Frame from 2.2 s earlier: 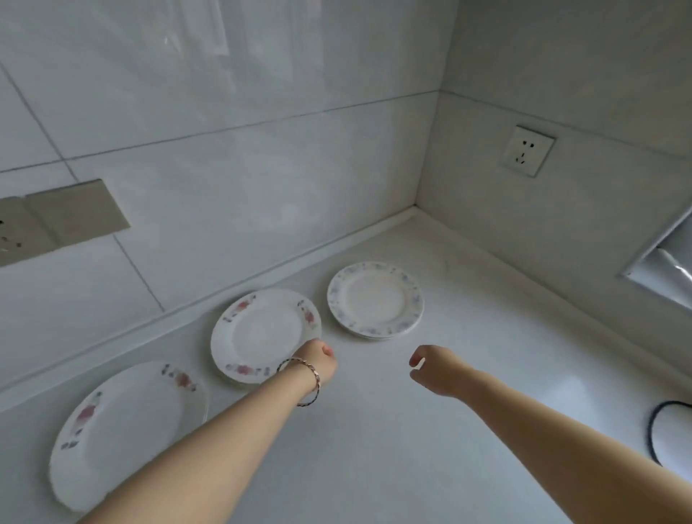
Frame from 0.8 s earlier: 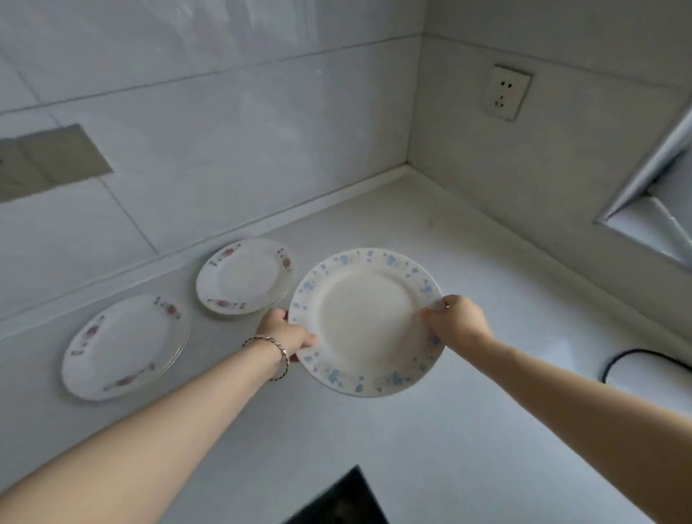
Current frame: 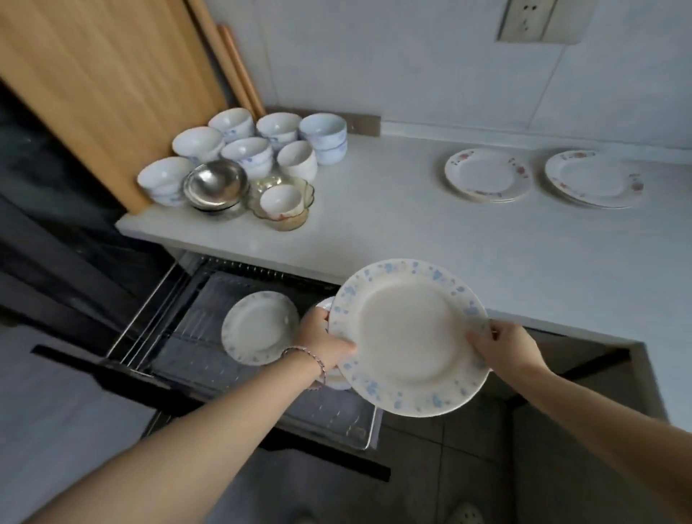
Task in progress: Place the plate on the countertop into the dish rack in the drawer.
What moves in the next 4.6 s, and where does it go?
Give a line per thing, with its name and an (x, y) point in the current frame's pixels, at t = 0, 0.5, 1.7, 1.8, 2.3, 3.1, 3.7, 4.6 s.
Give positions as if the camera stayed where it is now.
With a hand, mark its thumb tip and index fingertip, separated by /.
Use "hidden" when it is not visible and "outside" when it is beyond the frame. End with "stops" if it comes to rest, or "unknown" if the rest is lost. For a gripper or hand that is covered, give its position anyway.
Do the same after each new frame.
stack of white plates with blue flowers: (410, 336) (250, 342) (257, 323) (258, 324) (262, 329) (260, 314) stops
left hand: (354, 344)/(347, 325) (206, 351)/(199, 333) (229, 317)/(237, 302) (231, 319)/(237, 299) (234, 331)/(234, 321) (290, 326)/(297, 332) (518, 298)/(515, 304) (556, 160)/(556, 166)
right hand: (469, 333)/(467, 348) (302, 341)/(307, 344) (274, 347)/(293, 346) (275, 349)/(291, 346) (288, 344)/(295, 346) (318, 359)/(324, 363) (612, 348)/(598, 345) (654, 199)/(645, 210)

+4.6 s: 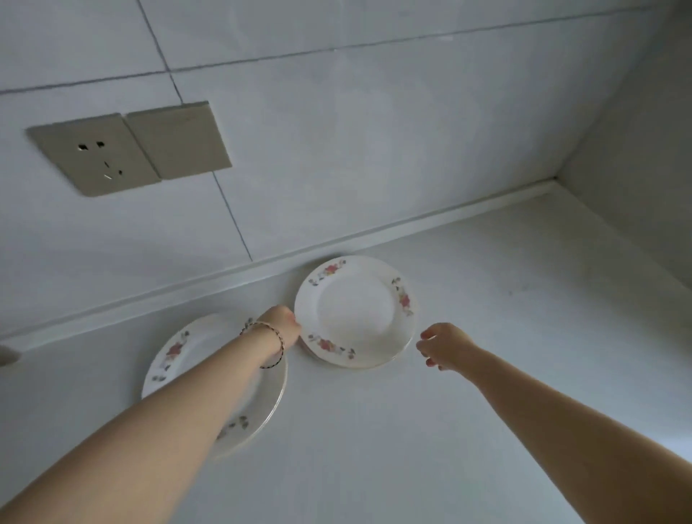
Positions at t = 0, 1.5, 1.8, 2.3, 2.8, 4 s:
stack of white plates with pink flowers: (356, 311) outside outside outside outside outside
left hand: (294, 327)/(299, 335) outside outside outside outside outside
right hand: (424, 346)/(421, 350) outside outside outside outside outside

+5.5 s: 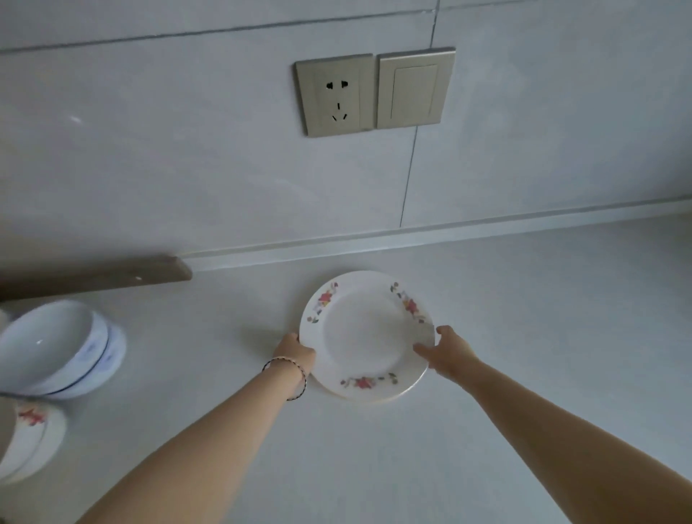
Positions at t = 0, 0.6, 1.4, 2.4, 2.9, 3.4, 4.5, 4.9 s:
stack of white plates with pink flowers: (367, 336) (384, 376) outside outside outside outside outside outside
left hand: (308, 356)/(310, 345) (314, 404)/(314, 376) outside outside outside outside outside outside
right hand: (415, 349)/(435, 336) (449, 384)/(446, 357) outside outside outside outside outside outside

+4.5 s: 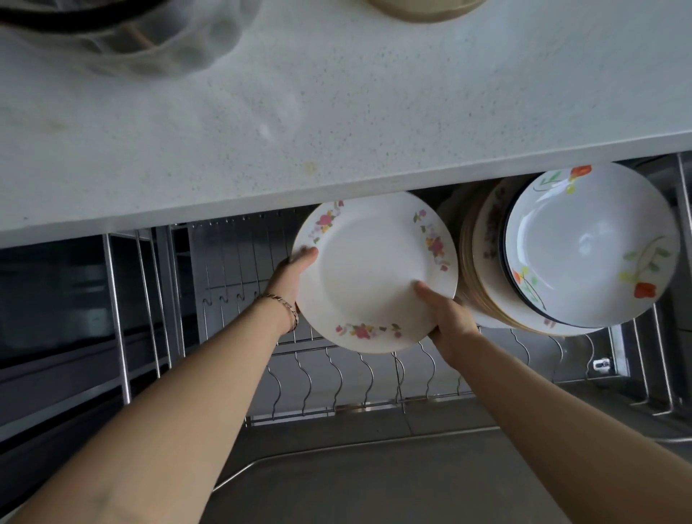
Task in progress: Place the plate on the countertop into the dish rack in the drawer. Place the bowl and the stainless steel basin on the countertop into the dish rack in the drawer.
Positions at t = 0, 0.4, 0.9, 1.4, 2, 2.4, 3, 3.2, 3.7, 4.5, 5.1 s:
scalloped amber glass dish with small white bowl: (427, 8) (427, 8) (427, 8) (470, 90) (302, 345) (240, 274) (235, 254) (229, 256) (219, 259) stops
stacked stainless steel basins: (124, 29) (124, 29) (124, 29) (124, 29) (124, 29) (124, 29) (124, 29) (124, 29) (124, 29) (230, 360) (229, 407)
left hand: (317, 250)/(328, 258) (304, 258)/(270, 256) (276, 195)/(297, 176) (378, 173)/(315, 111) (216, 449)/(194, 401) (136, 319)/(131, 298) (125, 325)/(135, 308) (125, 327)/(131, 300) outside (169, 475)/(114, 399) (120, 441)/(125, 409)
right hand: (411, 285)/(416, 285) (421, 298)/(429, 302) outside (636, 145)/(655, 55) (328, 400)/(339, 374) (231, 339)/(243, 298) (224, 303)/(246, 270) (230, 300)/(243, 279) (222, 161)/(239, 170) (285, 449)/(266, 379) (271, 401)/(285, 382)

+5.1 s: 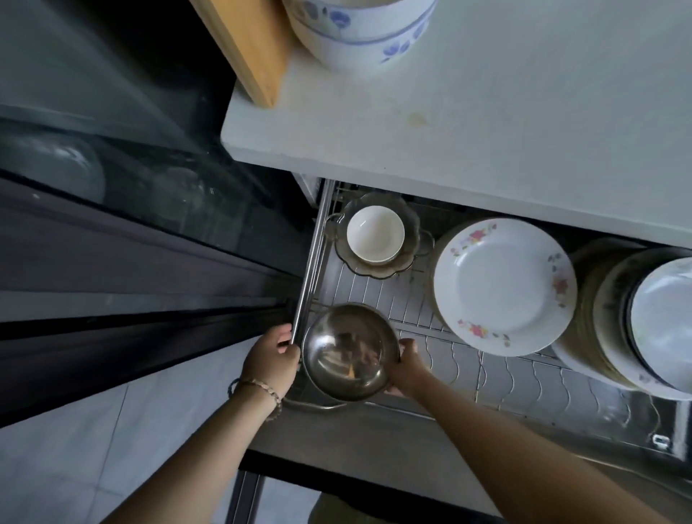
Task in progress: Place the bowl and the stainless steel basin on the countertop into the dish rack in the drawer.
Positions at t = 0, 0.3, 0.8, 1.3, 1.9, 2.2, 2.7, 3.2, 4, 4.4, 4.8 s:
stacked white bowls with blue flowers: (360, 27) (360, 27) (360, 27) outside (610, 326) (666, 461) (646, 454) (565, 423) (528, 402) (539, 405) (647, 430)
stack of plates topped by an orange tulip plate: (662, 324) (662, 324) (662, 324) (662, 324) (662, 324) (662, 324) (662, 324) (671, 320) (691, 307) outside outside
left hand: (292, 341)/(290, 321) (303, 346)/(302, 326) (316, 263)/(306, 230) (332, 13)/(331, 32) (555, 353)/(574, 286) (636, 464)/(631, 404) (609, 448)/(604, 400) (535, 415)/(535, 389) (497, 407)/(494, 377) (504, 410)/(502, 376) (590, 421)/(594, 385)
right hand: (381, 361)/(391, 351) (391, 361)/(390, 340) (402, 307)/(407, 292) (383, 3)/(403, 10) outside outside outside/(686, 431) (627, 406)/(635, 387) (623, 377)/(630, 366) (615, 375)/(618, 371) outside/(666, 387)

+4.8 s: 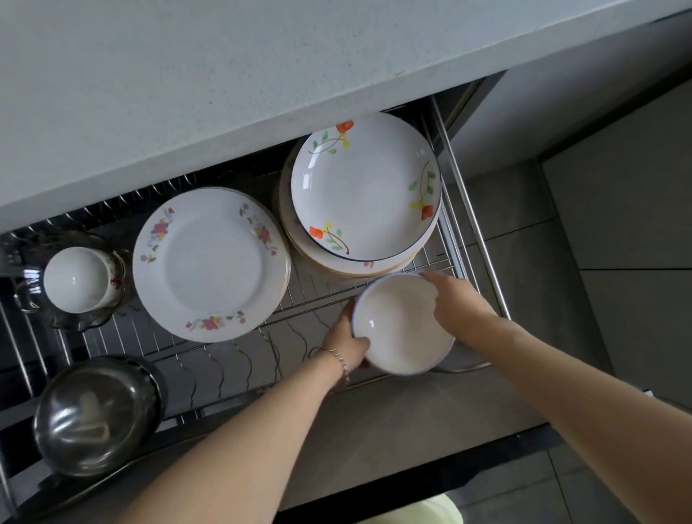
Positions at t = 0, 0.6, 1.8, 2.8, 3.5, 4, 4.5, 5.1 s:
stacked white bowls with blue flowers: (403, 323) (431, 313) hidden (423, 284) (423, 284) (423, 284) (423, 284) hidden
stacked white bowls with blue flowers: outside outside outside (45, 363) (447, 325) (450, 319) (451, 324) hidden
left hand: (358, 343)/(364, 302) (398, 335)/(391, 297) outside (51, 365)/(73, 301) (387, 334)/(391, 297) (393, 326)/(388, 281) (368, 295)/(362, 277) outside
right hand: (442, 297)/(415, 268) (453, 298)/(452, 247) outside (205, 333)/(180, 346) (488, 288)/(468, 269) (479, 275)/(450, 255) (447, 264)/(430, 255) outside

